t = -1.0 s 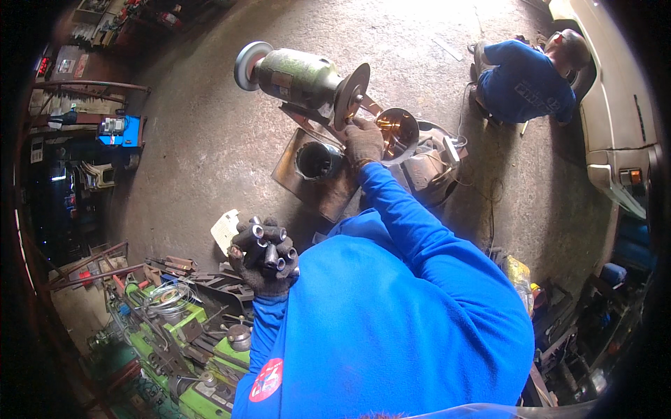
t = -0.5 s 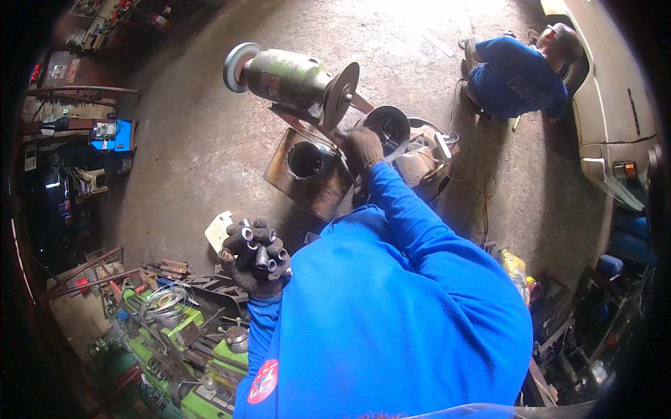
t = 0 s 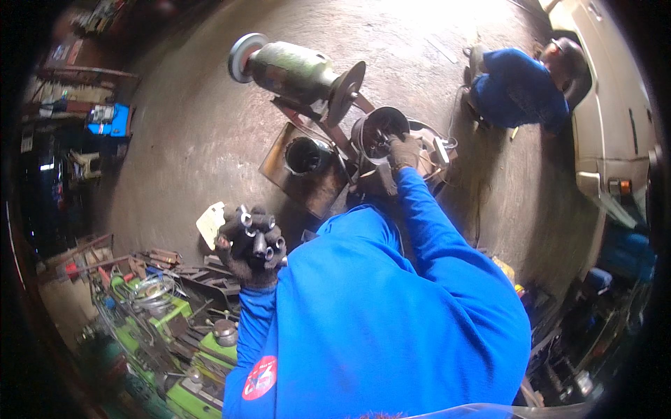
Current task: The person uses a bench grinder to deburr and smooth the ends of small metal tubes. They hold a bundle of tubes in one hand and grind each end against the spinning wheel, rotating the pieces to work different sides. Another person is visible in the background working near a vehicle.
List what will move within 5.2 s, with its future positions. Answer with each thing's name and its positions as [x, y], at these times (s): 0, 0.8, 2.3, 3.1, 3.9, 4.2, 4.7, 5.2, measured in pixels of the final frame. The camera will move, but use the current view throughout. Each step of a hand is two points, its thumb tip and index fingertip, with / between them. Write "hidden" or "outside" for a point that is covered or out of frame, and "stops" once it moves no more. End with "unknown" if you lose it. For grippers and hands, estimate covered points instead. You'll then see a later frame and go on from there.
bundle of small metal tubes: [259, 239] [274, 208] [212, 266] [235, 256] [225, 258] [233, 257] [236, 252] [238, 253]
small metal tube: hidden [277, 169] [334, 142] [364, 141] [355, 131] [362, 140] [355, 127] [354, 128]
left hand: [218, 238]/[248, 215] [263, 194]/[275, 172] [188, 271]/[185, 257] [199, 259]/[201, 236] [189, 260]/[202, 235] [197, 261]/[207, 227] [199, 263]/[209, 228] [201, 259]/[224, 220]
right hand: [389, 135]/[401, 134] [274, 180]/[268, 165] [333, 155]/[327, 146] [345, 151]/[352, 135] [358, 133]/[353, 131] [367, 143]/[357, 135] [363, 130]/[355, 124] [346, 131]/[352, 122]

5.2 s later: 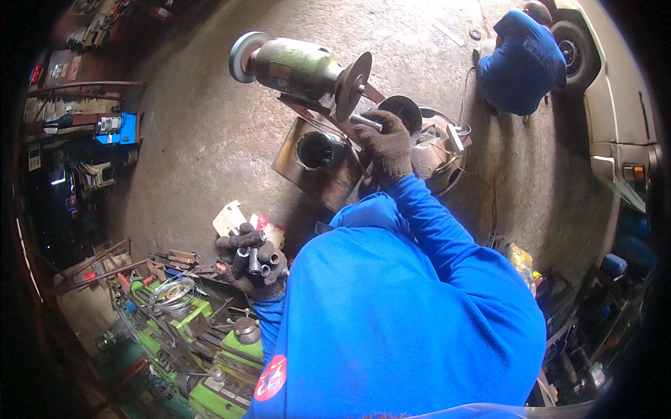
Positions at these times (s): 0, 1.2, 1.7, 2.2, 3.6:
left hand: [218, 266]/[238, 226] [223, 266]/[233, 235] [221, 268]/[231, 240] [223, 266]/[235, 237] [227, 267]/[248, 225]

